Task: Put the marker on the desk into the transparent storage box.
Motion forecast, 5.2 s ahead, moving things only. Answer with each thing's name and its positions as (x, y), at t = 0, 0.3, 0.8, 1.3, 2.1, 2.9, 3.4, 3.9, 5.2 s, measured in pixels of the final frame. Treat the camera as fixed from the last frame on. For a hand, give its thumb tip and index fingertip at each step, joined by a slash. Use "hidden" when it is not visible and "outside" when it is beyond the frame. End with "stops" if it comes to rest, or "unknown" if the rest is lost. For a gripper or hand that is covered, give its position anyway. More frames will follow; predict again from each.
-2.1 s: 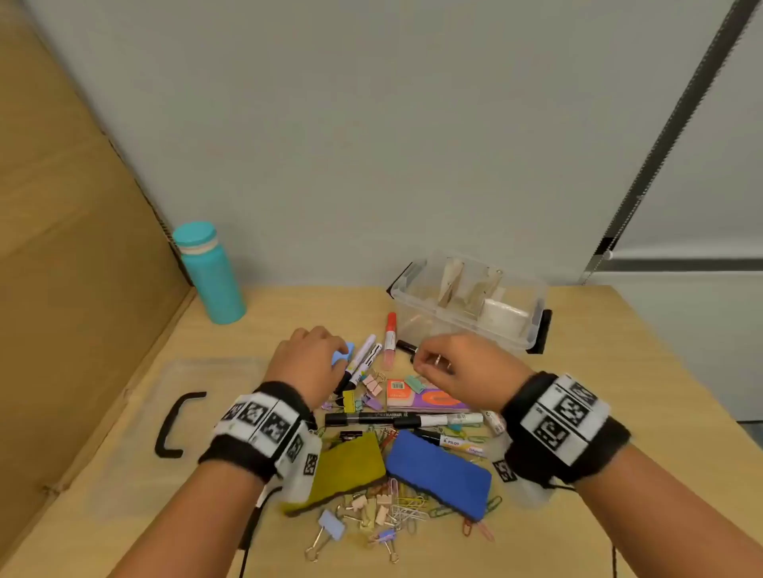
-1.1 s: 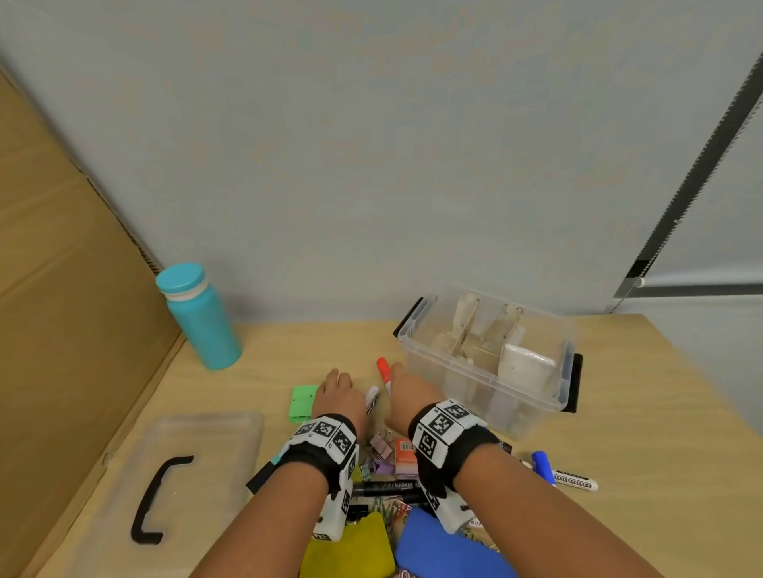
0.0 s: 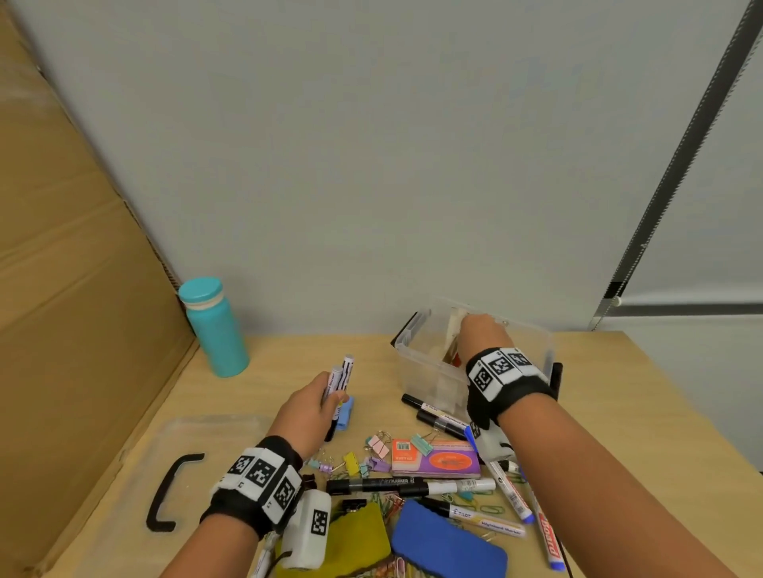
red-capped marker: (457, 356) (465, 359) (481, 365) stops
white printed marker with black cap: (341, 385) (347, 385) (399, 389) (476, 348) (467, 363) (467, 363) (467, 363) (467, 363) hidden
white marker with black cap: (331, 385) (338, 385) (390, 391) (346, 391) (451, 342) hidden hidden hidden hidden
blue-capped white marker: (500, 478) (500, 478) (500, 478) (500, 478) (500, 478) (500, 478) (480, 435) (474, 440) (466, 355)
black marker with white label: (441, 425) (441, 425) (441, 425) (441, 425) (441, 425) (441, 425) (441, 425) (438, 433) (392, 391)
left hand: (340, 387)/(343, 392) (345, 389)/(345, 394) (404, 394)/(397, 401) (357, 393)/(365, 381) (453, 370)/(470, 344) (416, 383)/(421, 383) (429, 422)/(443, 407) (417, 424)/(417, 409) (370, 402)/(375, 402)
right hand: (471, 346)/(468, 342) (455, 351)/(459, 348) (414, 370)/(405, 359) (495, 306)/(496, 309) (530, 378)/(551, 352) (534, 377)/(548, 349) (478, 432)/(476, 422) (485, 464)/(473, 433) (458, 357)/(445, 341)

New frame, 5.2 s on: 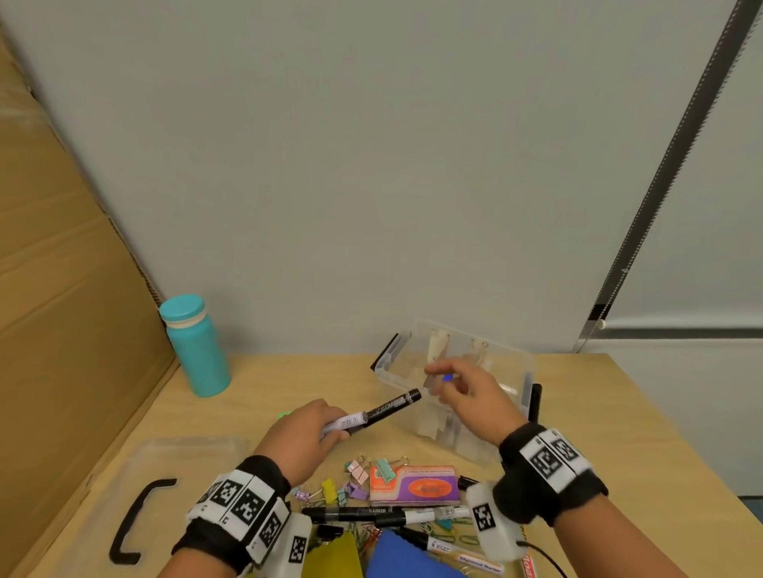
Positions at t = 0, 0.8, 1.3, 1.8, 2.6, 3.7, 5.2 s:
blue-capped marker with red label: (528, 566) (528, 566) (528, 566) (528, 566) (540, 546) (444, 381) (439, 382)
black marker with white label: (372, 415) (348, 432) (427, 391) (461, 379) (460, 386) hidden hidden
white whiteboard marker with black cap: (469, 483) (469, 483) (469, 483) (469, 483) (502, 499) (387, 446) (454, 383)
left hand: (348, 426)/(354, 426) (361, 436)/(375, 424) (433, 415)/(451, 396) (462, 386)/(469, 368) (487, 489)/(493, 479) (375, 462)/(379, 450) (442, 355)/(461, 350)
right hand: (437, 381)/(425, 364) (443, 374)/(444, 386) (510, 404)/(527, 375) (513, 402)/(527, 372) (503, 538)/(518, 531) (454, 367)/(449, 365) (504, 400)/(524, 368)

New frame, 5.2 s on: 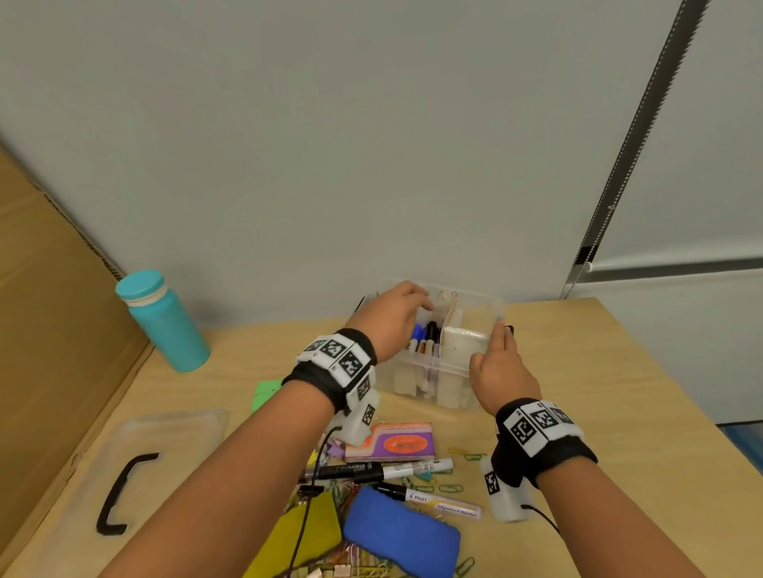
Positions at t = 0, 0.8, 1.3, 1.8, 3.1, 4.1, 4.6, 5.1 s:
all-black marker: (340, 471) (360, 476) (355, 449) (317, 447) (423, 329) (423, 337) stops
thick white marker with black cap: (404, 471) (396, 471) (407, 402) (418, 318) (433, 339) hidden hidden hidden
Pilot marker with yellow label: (429, 501) (429, 501) (429, 501) (429, 501) (429, 501) (415, 497) (415, 487) (389, 460)
lavender marker with black cap: (253, 458) (253, 458) (253, 458) hidden hidden (267, 440) (252, 424) (234, 479)
left hand: (412, 311)/(433, 305) (345, 467)/(350, 460) (352, 450)/(361, 428) (327, 426)/(335, 406) (426, 334)/(415, 337) (258, 455)/(251, 449) (245, 443)/(232, 443) (241, 505)/(242, 479)
right hand: (481, 352)/(501, 318) (436, 464)/(421, 439) (418, 389)/(413, 383) (424, 325)/(419, 321) (484, 354)/(501, 324) (441, 508)/(439, 493) (434, 491)/(438, 478) (408, 462)/(416, 452)

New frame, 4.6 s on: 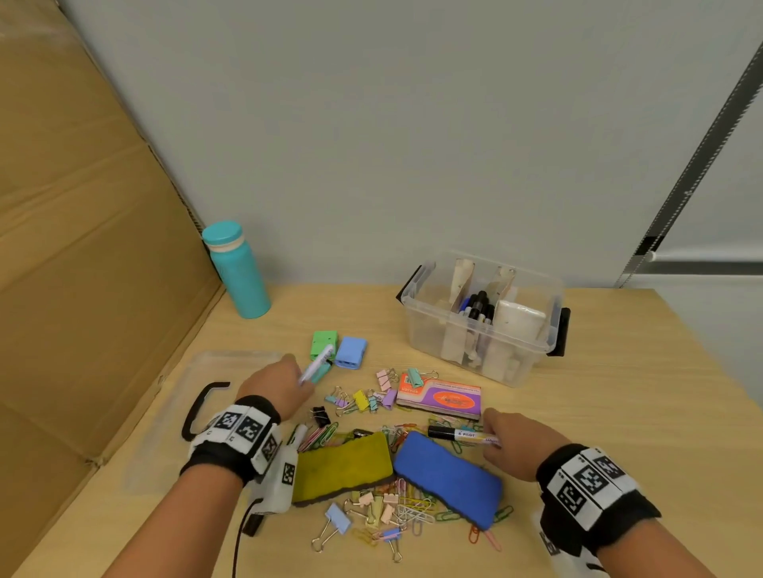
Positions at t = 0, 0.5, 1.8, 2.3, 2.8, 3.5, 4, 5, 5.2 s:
Pilot marker with yellow label: (464, 436) (442, 408) (459, 377) (487, 288) (474, 295) hidden hidden hidden hidden
teal marker with black cap: (321, 372) (321, 372) (321, 353) (346, 340) (366, 341) (480, 276) (482, 291) (486, 315) (486, 315)
lavender marker with black cap: (316, 365) (299, 409) (305, 346) (331, 332) (347, 332) (371, 323) (364, 323) (374, 310) (369, 321)
slim white marker: (297, 437) (298, 432) (302, 365) (327, 354) (346, 353) (371, 345) (364, 347) (475, 268) (484, 262)
left hand: (309, 380)/(296, 379) (305, 432)/(304, 412) (314, 371)/(304, 370) (344, 356)/(335, 349) (364, 357)/(358, 349) (387, 339)/(381, 342) (378, 341)/(374, 337) (382, 326)/(393, 315) (378, 336)/(386, 327)
right hand: (479, 444)/(485, 433) (458, 414)/(466, 407) (483, 365)/(477, 368) (490, 283)/(488, 280) (477, 293)/(465, 280) (488, 272)/(483, 260) (480, 299)/(484, 313) (474, 267)/(480, 250) (489, 264)/(485, 263)

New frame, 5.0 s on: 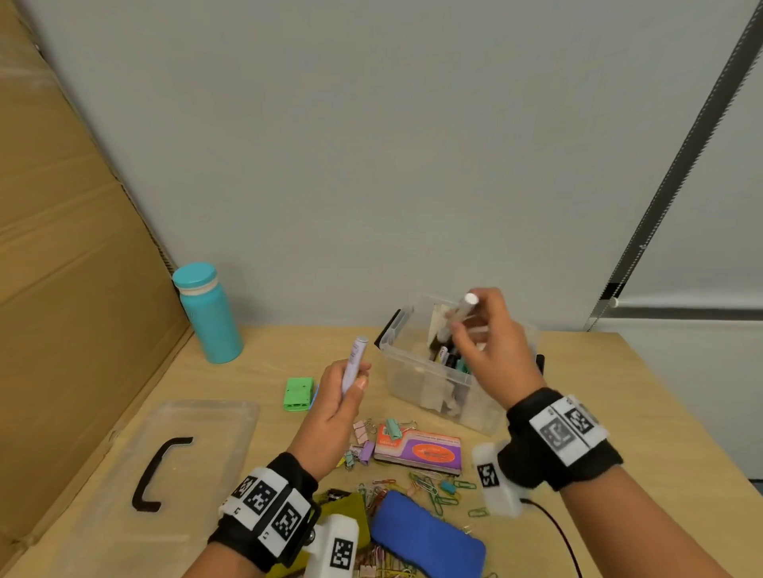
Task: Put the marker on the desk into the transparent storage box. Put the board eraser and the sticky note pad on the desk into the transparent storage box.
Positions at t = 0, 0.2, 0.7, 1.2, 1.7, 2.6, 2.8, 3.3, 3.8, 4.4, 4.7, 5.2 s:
lavender marker with black cap: (353, 365) (348, 375) (338, 370) (337, 375) (369, 376) (458, 337) (464, 335) (461, 345) (459, 356) stops
slim white marker: (454, 321) (462, 311) (448, 329) (441, 347) (448, 354) stops
yellow board eraser: (343, 515) (343, 515) (343, 515) (343, 515) (343, 515) (343, 515) (343, 515) (343, 515) (343, 515) (343, 515) (324, 544) (317, 518)
left hand: (361, 379)/(372, 368) (356, 389)/(365, 380) (345, 384)/(356, 376) (345, 386)/(357, 380) (355, 390)/(368, 395) (450, 341)/(463, 340) (445, 356)/(465, 359) (449, 358)/(453, 357) (443, 333)/(472, 342) (330, 453)/(332, 442) (348, 557)/(340, 477) (330, 543)/(330, 458)
right hand: (453, 321)/(459, 304) (466, 314)/(462, 312) (466, 323)/(458, 329) (453, 337)/(446, 345) (493, 345)/(493, 325) (510, 370)/(520, 346) (518, 370)/(518, 347) (512, 366)/(515, 350) (505, 371)/(512, 349) (465, 396)/(461, 369) (428, 459)/(427, 419) (430, 464)/(431, 434)

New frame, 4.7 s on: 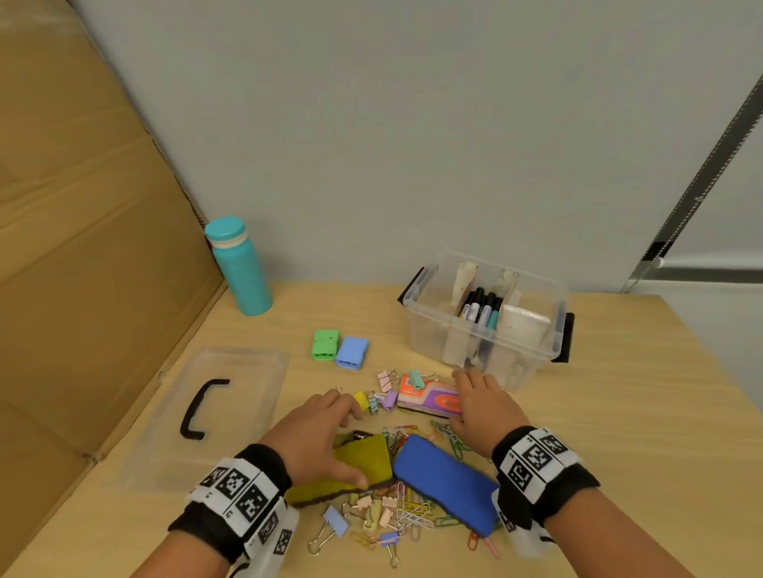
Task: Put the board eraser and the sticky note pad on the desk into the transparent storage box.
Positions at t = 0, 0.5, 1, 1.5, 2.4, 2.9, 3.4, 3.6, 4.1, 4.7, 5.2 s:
yellow board eraser: (348, 466) (345, 444) (329, 382) (338, 362) (349, 369) (344, 379) (349, 373) (357, 379) (347, 375) (350, 372) (340, 400)
orange and purple board eraser: (432, 397) (440, 400) (451, 364) (469, 382) (396, 403) (406, 400) (437, 412) (400, 395) (439, 411) (410, 406) (409, 384)
small bunch of coloured paper clips: hidden hidden (350, 379) (354, 357) (361, 358) (355, 369) (360, 361) (365, 369) (363, 362) hidden hidden
left hand: (371, 487)/(365, 419) (355, 475)/(355, 402) (340, 377)/(351, 364) (335, 354)/(354, 361) (341, 355)/(363, 358) (336, 366)/(358, 373) (342, 363)/(364, 366) (350, 367)/(370, 370) (342, 364)/(364, 368) (347, 364)/(362, 356) (355, 395)/(363, 369)
right hand: (450, 408)/(450, 371) (451, 412)/(453, 385) (468, 351)/(466, 360) (460, 337)/(458, 334) (362, 422)/(361, 371) (390, 404)/(376, 387) (394, 418)/(387, 398) (379, 398)/(372, 379) (400, 416)/(383, 392) (397, 409)/(390, 391) (404, 364)/(404, 350)

